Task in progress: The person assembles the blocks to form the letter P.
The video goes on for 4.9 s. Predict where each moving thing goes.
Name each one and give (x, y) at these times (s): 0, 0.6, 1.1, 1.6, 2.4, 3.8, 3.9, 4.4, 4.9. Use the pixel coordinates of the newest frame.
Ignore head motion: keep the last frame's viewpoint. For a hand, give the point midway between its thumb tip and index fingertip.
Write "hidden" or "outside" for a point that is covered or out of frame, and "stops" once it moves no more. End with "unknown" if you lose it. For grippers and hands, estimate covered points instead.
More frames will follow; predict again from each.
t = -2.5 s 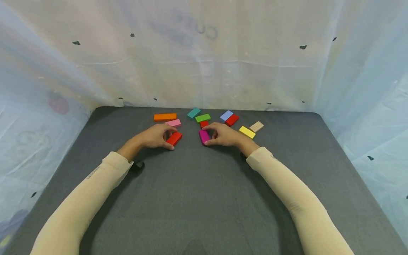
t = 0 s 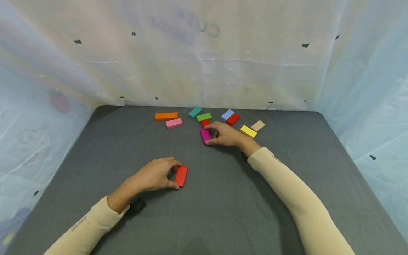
magenta block: (206, 136) (205, 136) (205, 136) (206, 137) (206, 136) (204, 139) (203, 140) (201, 141) (195, 145)
right hand: (202, 135) (202, 136) (202, 136) (203, 135) (202, 136) (202, 139) (201, 140) (199, 142) (192, 145)

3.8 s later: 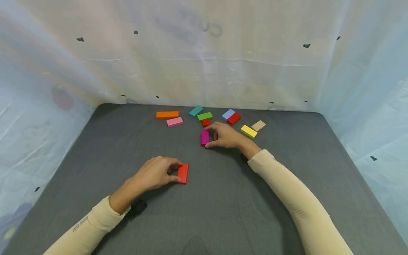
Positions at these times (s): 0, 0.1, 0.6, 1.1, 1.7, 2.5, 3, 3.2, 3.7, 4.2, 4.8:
magenta block: (205, 138) (204, 139) (201, 140) (195, 144) (190, 151) (185, 154) stops
right hand: (202, 138) (201, 139) (199, 141) (193, 144) (186, 151) (182, 155) (183, 155) (182, 155) (182, 156) (182, 156) (209, 134)

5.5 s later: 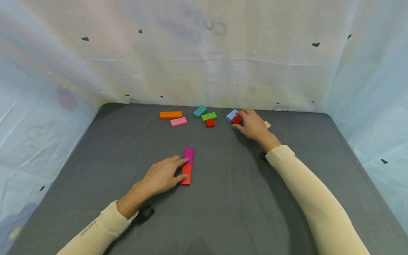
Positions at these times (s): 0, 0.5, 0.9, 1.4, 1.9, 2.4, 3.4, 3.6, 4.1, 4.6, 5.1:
darker red rectangular block: (237, 120) (237, 120) (237, 120) (237, 119) (237, 119) (233, 120) (209, 131) (206, 133) (197, 138) (191, 142) (191, 142)
right hand: (232, 120) (235, 119) (235, 119) (235, 119) (235, 119) (231, 120) (207, 130) (203, 132) (194, 138) (187, 142) (187, 142)

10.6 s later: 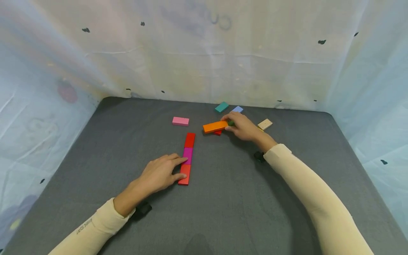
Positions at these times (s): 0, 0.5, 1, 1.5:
long orange block: hidden (217, 134) (219, 146) (216, 142)

